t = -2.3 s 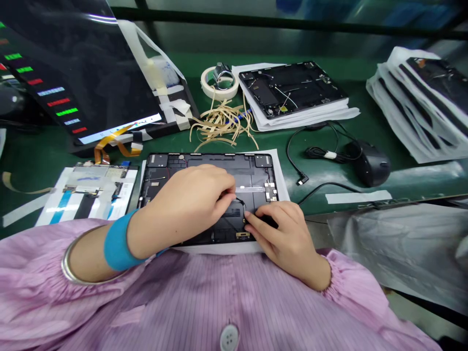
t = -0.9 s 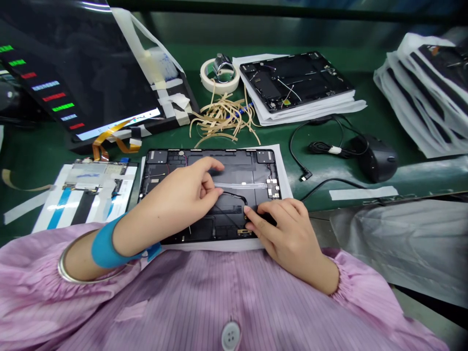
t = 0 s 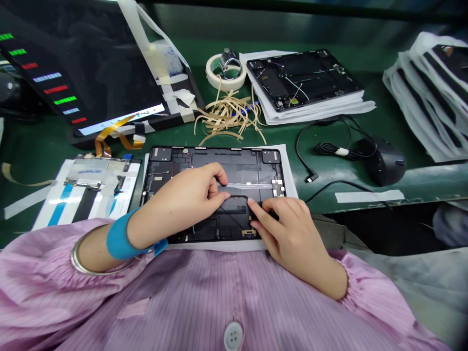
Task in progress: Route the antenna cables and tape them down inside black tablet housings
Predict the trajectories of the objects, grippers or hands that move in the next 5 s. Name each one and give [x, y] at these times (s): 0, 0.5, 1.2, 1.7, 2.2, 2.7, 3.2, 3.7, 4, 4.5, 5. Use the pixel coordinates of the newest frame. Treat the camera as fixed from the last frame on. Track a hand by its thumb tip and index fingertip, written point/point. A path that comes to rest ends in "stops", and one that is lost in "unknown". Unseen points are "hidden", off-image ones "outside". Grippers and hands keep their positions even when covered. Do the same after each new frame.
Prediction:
bent black flat cable: [235, 196] [235, 195] [229, 196] [219, 195] [210, 195] [210, 195] [206, 195] [199, 194] [198, 195] [191, 199] [191, 199]
left hand: [227, 194]/[225, 186] [226, 193]/[224, 186] [221, 195]/[219, 190] [205, 191]/[205, 183] [194, 190]/[198, 184] [190, 195]/[197, 188] [189, 195]/[197, 189] [188, 194]/[197, 190] [188, 192]/[196, 187] [145, 185]/[153, 180] unknown
right hand: [257, 222]/[248, 203] [254, 217]/[243, 197] [252, 216]/[236, 196] [232, 216]/[234, 194] [223, 218]/[222, 195] [222, 217]/[222, 195] [214, 216]/[212, 196] [206, 214]/[202, 195] [206, 213]/[201, 194] [219, 212]/[204, 189] [284, 192]/[297, 201]

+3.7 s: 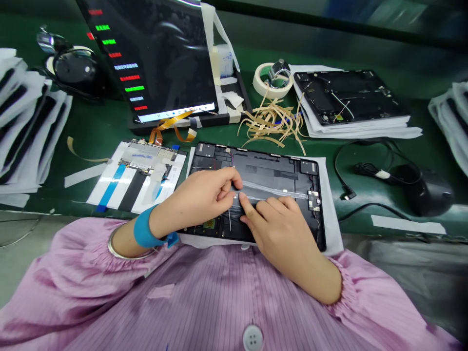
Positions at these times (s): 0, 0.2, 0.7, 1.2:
left hand: [230, 194]/[238, 191] [230, 191]/[238, 188] [211, 180]/[213, 176] unknown
right hand: [244, 216]/[240, 197] [244, 215]/[239, 195] [261, 216]/[249, 192] [323, 207]/[333, 218]

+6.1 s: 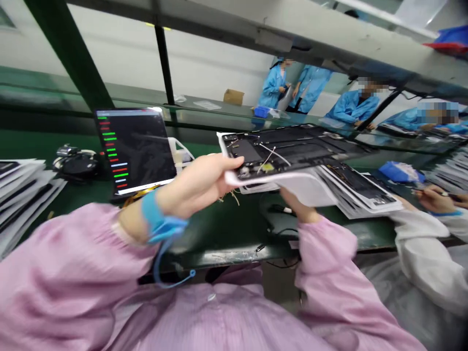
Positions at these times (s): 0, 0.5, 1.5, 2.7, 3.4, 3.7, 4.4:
black tablet housing: [292, 149] [198, 254] [193, 249] stops
white foam sheet: [300, 182] [196, 309] [196, 207] stops
straight dark ribbon cable: hidden [214, 241] [223, 227] [235, 239] [262, 247] [258, 248] [220, 237]
tan adhesive backing strip: hidden hidden hidden [230, 235] [214, 175] hidden hidden
right hand: [259, 179]/[260, 172] [246, 233]/[241, 227] [228, 227]/[220, 230] [243, 246]/[242, 247] [280, 251]/[283, 259] [268, 251]/[270, 257] [248, 243]/[245, 237]

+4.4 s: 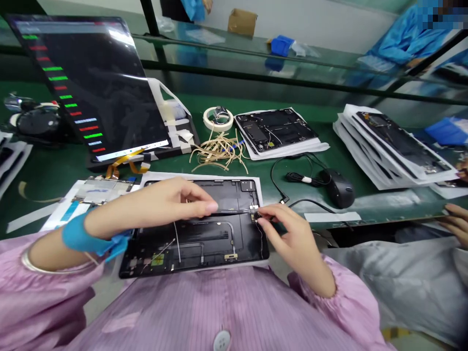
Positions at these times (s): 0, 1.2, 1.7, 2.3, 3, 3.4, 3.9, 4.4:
straight dark ribbon cable: [228, 212] [222, 213] [222, 213] [221, 213] [218, 211] [208, 211] [206, 209] [203, 208]
left hand: [218, 203]/[217, 209] [218, 211]/[207, 205] [218, 211]/[206, 206] [217, 211]/[207, 204] [211, 213]/[205, 204] [197, 209]/[193, 200] [188, 205]/[188, 196] [185, 206]/[185, 195]
right hand: [262, 219]/[258, 213] [251, 228]/[243, 222] [247, 231]/[235, 229] [241, 232]/[232, 230] [259, 231]/[246, 223] [239, 235]/[227, 223] [227, 235]/[215, 223] [218, 234]/[209, 222]

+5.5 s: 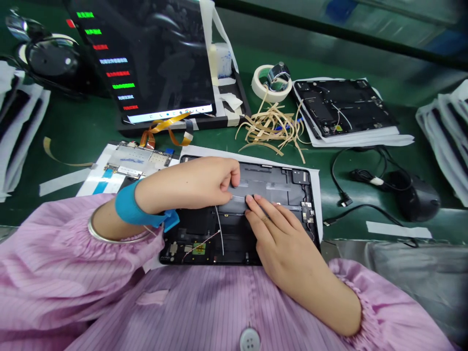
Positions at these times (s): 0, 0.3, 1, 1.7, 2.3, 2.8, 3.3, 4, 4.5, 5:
straight dark ribbon cable: [241, 199] [240, 199] [265, 202] [265, 205] [266, 213] stops
bent black flat cable: hidden hidden hidden hidden hidden [234, 209] [318, 236] [305, 253] [294, 251] [291, 251]
tan adhesive backing strip: hidden hidden hidden hidden hidden hidden hidden [342, 282] [326, 264] [315, 255]
left hand: [230, 195]/[234, 188] [230, 196]/[234, 189] [220, 193]/[227, 188] [222, 192]/[228, 186] [227, 239]/[215, 239] [228, 225]/[220, 223] [344, 262]/[334, 270] [337, 298]/[346, 287] [328, 291]/[328, 286] [319, 283]/[324, 283]
right hand: [261, 233]/[245, 213] [261, 233]/[245, 213] [255, 231]/[236, 212] [235, 231]/[222, 209] [262, 224]/[258, 221] [252, 220]/[257, 225] [356, 263]/[358, 251] [347, 283]/[342, 281] [331, 281]/[325, 279] [325, 277]/[319, 278]

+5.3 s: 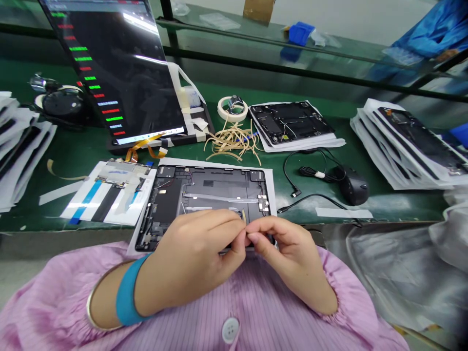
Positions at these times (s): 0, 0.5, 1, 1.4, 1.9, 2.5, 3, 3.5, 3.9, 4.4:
bent black flat cable: [246, 233] [259, 236] [297, 266] [289, 248] [257, 227] [240, 215] [242, 228] [239, 222] stops
tan adhesive backing strip: [244, 217] [240, 220] [200, 184] [235, 130] hidden hidden hidden hidden hidden hidden
left hand: [239, 232]/[246, 238] [227, 213]/[233, 222] [191, 168]/[188, 178] [235, 123]/[228, 124] [243, 212]/[249, 218] [234, 233]/[238, 233] [216, 258]/[228, 253] [230, 254]/[241, 236] [232, 255]/[242, 237] [235, 254]/[242, 235]
right hand: [251, 234]/[245, 235] [270, 242]/[270, 248] [327, 280]/[327, 285] [307, 248]/[310, 258] [285, 203]/[268, 205] [248, 218]/[244, 215] [247, 228]/[251, 230] [244, 222]/[245, 223] stops

